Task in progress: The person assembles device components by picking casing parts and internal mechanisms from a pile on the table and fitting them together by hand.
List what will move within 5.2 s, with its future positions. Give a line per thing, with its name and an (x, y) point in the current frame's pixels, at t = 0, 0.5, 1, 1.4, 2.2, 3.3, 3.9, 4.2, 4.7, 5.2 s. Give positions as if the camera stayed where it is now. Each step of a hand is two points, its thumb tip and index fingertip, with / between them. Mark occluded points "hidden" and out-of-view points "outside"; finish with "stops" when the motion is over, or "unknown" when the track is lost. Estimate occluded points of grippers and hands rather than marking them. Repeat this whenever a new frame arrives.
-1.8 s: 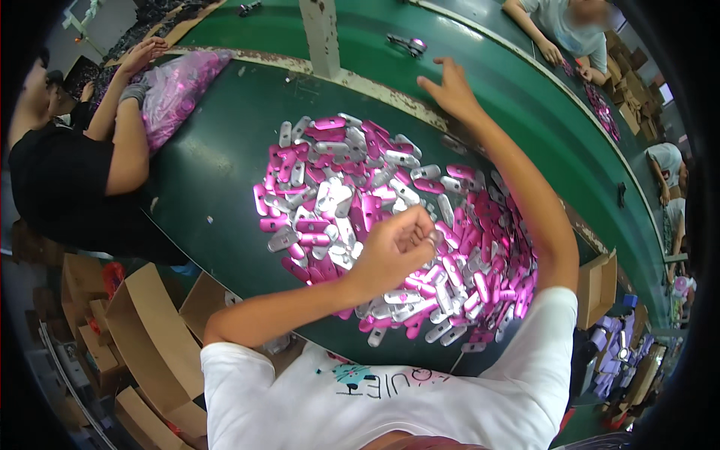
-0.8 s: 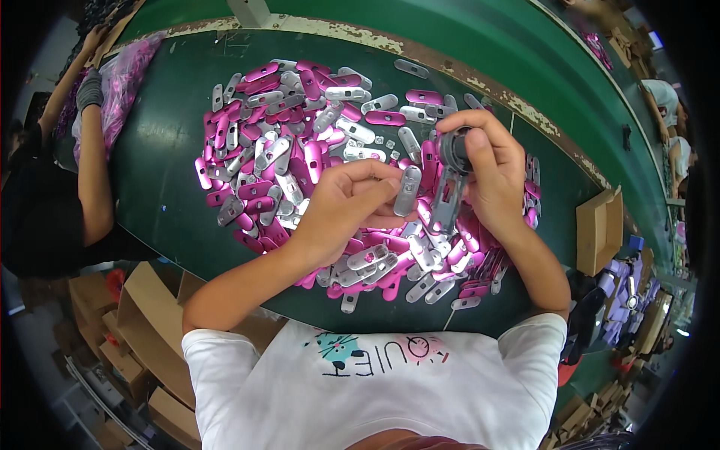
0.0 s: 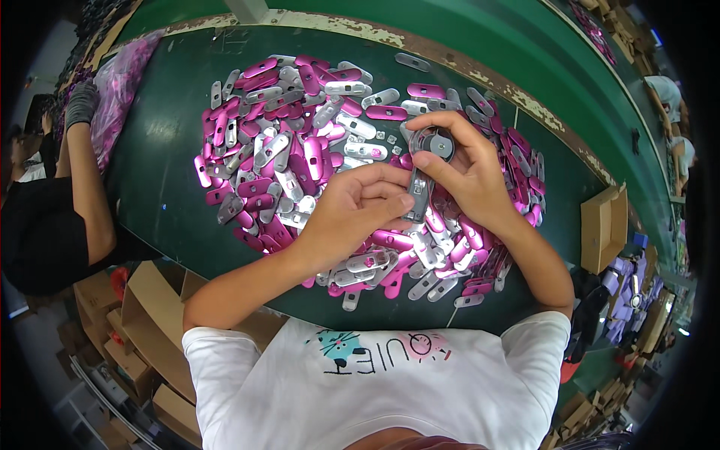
grey and pink mini fan body: (429, 164) (428, 162) (401, 205) (389, 215) (462, 254) (390, 224) (365, 227) (370, 227) (376, 219) (415, 130)
pink and silver oval casing cover: (417, 196) (409, 190) (410, 169) (412, 167) (387, 193) (423, 187) (407, 159) (409, 160) (407, 150) (447, 114)
left hand: (408, 197)/(411, 183) (399, 194)/(399, 165) (408, 182)/(429, 196) (404, 168)/(427, 172) (386, 198)/(406, 198) (431, 205)/(423, 208) (399, 178)/(405, 141) (401, 182)/(404, 141) (402, 172)/(399, 125) (406, 162)/(367, 82)
right hand: (413, 159)/(414, 122) (426, 173)/(419, 145) (417, 223)/(411, 219) (405, 198)/(407, 128) (389, 223)/(367, 166) (442, 183)/(445, 174) (416, 190)/(429, 189) (413, 198)/(420, 193) (417, 190)/(434, 185) (472, 108)/(468, 115)

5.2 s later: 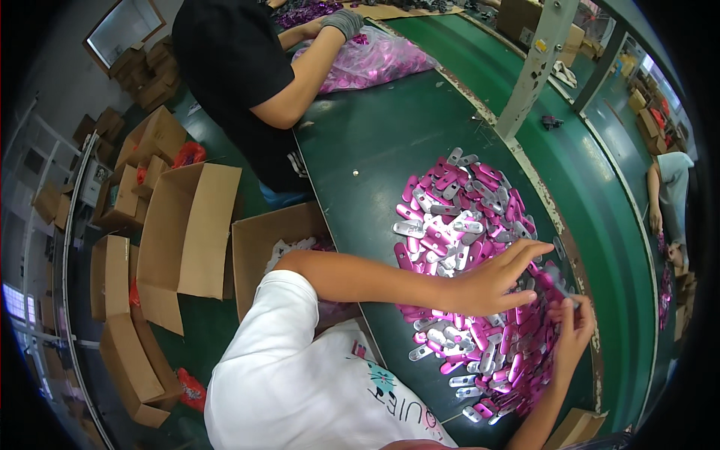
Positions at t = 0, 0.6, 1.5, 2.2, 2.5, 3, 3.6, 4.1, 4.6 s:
grey and pink mini fan body: (550, 286) (649, 302) (633, 343) stops
pink and silver oval casing cover: hidden hidden hidden hidden (514, 270) (527, 235) (537, 278) (526, 296) (520, 291)
left hand: (530, 298)/(550, 244) (520, 279)/(527, 275) (502, 280)/(505, 273) (518, 277)/(519, 266) (506, 266)/(516, 257) (520, 246)/(520, 234) (525, 283)/(527, 274) (517, 301)/(519, 294) (513, 295)/(510, 292)
right hand: (570, 298)/(563, 301) (645, 304)/(653, 301) (532, 293)/(536, 283) (530, 304)/(534, 304) (548, 300)/(551, 297) (523, 276)/(528, 271) (530, 298)/(535, 291) (523, 309)/(531, 300) (521, 313)/(530, 301)

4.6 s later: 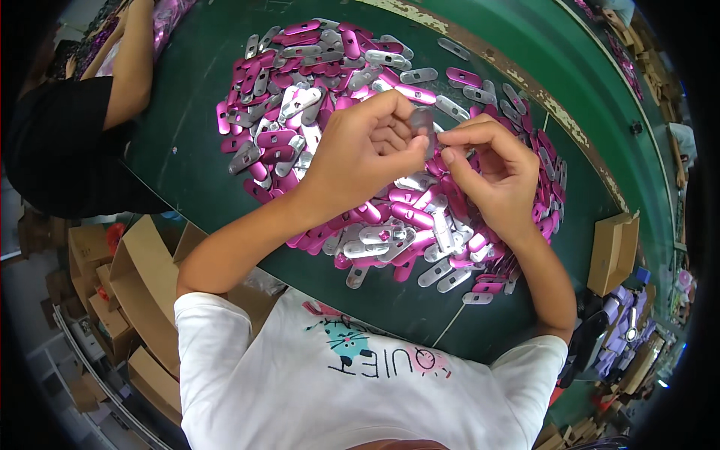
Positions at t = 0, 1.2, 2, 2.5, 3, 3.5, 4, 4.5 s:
pink and silver oval casing cover: (423, 130) (436, 148) (429, 155) (420, 144) (409, 144) (405, 137) (413, 144) (408, 137)
left hand: (418, 142)/(410, 141) (430, 154)/(430, 152) (425, 157)/(419, 155) (415, 151)/(421, 140) (406, 152)/(405, 142) (400, 136)/(398, 131) (403, 137)/(408, 129) (400, 133)/(402, 123)
right hand: (446, 157)/(447, 136) (442, 160)/(450, 150) (571, 82)/(569, 74) (594, 105)/(593, 104) (593, 111)/(592, 112) stops

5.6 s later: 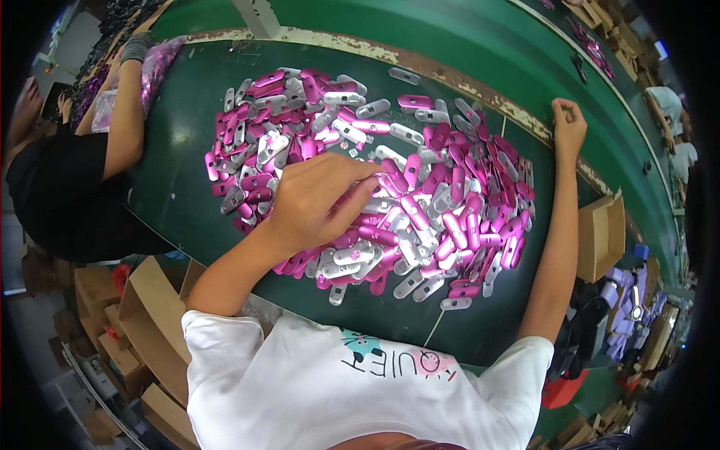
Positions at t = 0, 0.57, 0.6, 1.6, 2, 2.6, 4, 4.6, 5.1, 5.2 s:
pink and silver oval casing cover: (379, 175) (389, 179) (390, 180) (383, 169) hidden hidden (407, 200) (413, 226) (412, 236) (412, 235)
grey and pink mini fan body: hidden hidden hidden hidden (185, 8) (185, 6) (486, 133) (448, 206) (432, 211) (432, 210)
left hand: (369, 181)/(372, 172) (377, 190)/(380, 177) (380, 190)/(383, 177) (380, 182)/(375, 172) (315, 179)/(312, 169) (302, 177)/(296, 164) (399, 188)/(411, 198) (403, 211)/(415, 224) (403, 215)/(415, 230) (406, 219)/(417, 229)
right hand: (556, 101)/(555, 104) (554, 103)/(554, 104) (555, 104)/(556, 105) (591, 114)/(598, 117) outside (272, 15)/(267, 0) (502, 147)/(502, 94) (437, 184)/(447, 152) (411, 200)/(431, 165) (410, 199)/(430, 165)

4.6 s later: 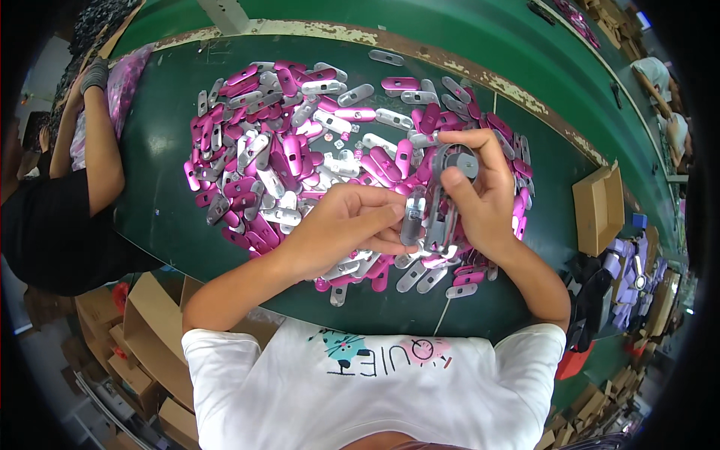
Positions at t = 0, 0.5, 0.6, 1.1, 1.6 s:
grey and pink mini fan body: (448, 193) (431, 200) (432, 199) (428, 189) (422, 190)
left hand: (401, 203)/(415, 215) (402, 208)/(415, 222) (406, 211)/(417, 220) (400, 215)/(399, 205) (398, 218)/(390, 210)
right hand: (436, 172)/(444, 136) (408, 191)/(427, 152) (407, 190)/(426, 151) (420, 208)/(417, 164) (413, 201)/(416, 168)

